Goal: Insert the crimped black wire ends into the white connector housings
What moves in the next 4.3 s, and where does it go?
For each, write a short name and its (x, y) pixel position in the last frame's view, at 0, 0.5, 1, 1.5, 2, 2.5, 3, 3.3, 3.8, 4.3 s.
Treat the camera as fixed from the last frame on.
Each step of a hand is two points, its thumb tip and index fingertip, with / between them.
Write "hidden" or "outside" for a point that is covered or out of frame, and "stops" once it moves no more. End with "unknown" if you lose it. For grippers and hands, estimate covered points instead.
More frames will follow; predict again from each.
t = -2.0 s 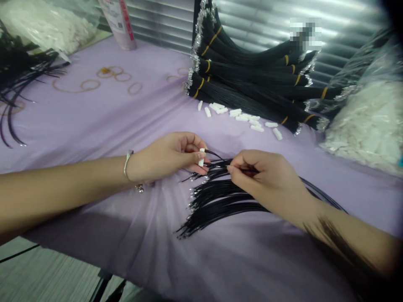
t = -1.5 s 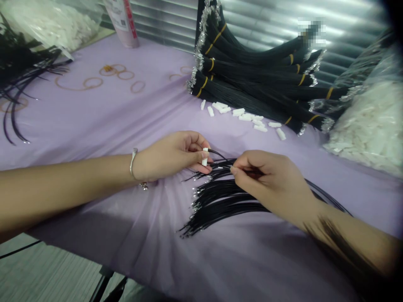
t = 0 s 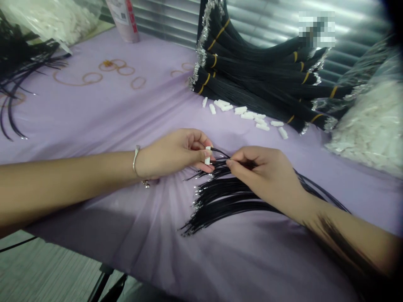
black crimped wire: (252, 164) (267, 160) (287, 168) (284, 167) (295, 169) (295, 168) hidden hidden hidden hidden
black crimped wire: hidden hidden hidden hidden hidden (297, 178) (292, 172) (294, 170) (299, 170) (295, 168)
right hand: (233, 165)/(231, 174) (241, 155)/(234, 161) (226, 166)/(225, 171) (223, 167)/(223, 173) (217, 183)/(213, 185) (230, 167)/(227, 170) (220, 165)/(221, 169) (218, 165)/(216, 169) (218, 164)/(217, 169) (212, 186)/(210, 189)

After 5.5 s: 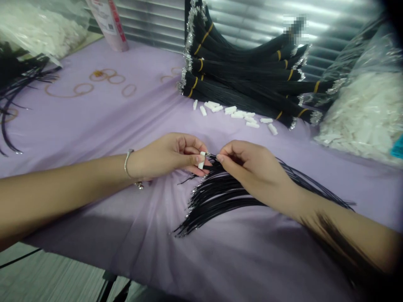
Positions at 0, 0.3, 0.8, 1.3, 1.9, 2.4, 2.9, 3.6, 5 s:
right hand: (221, 158)/(221, 166) (220, 158)/(222, 166) (221, 160)/(222, 166) (221, 160)/(222, 166) (220, 161)/(222, 168) (217, 157)/(219, 167) (218, 159)/(218, 166) (214, 157)/(213, 165) (225, 157)/(219, 157)

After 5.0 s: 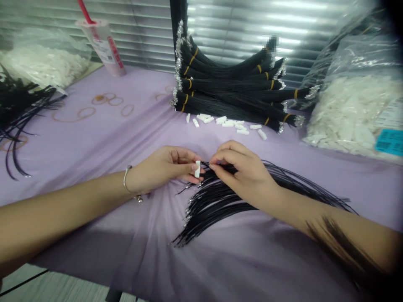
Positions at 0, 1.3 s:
right hand: (217, 165)/(211, 166) (213, 167)/(215, 175)

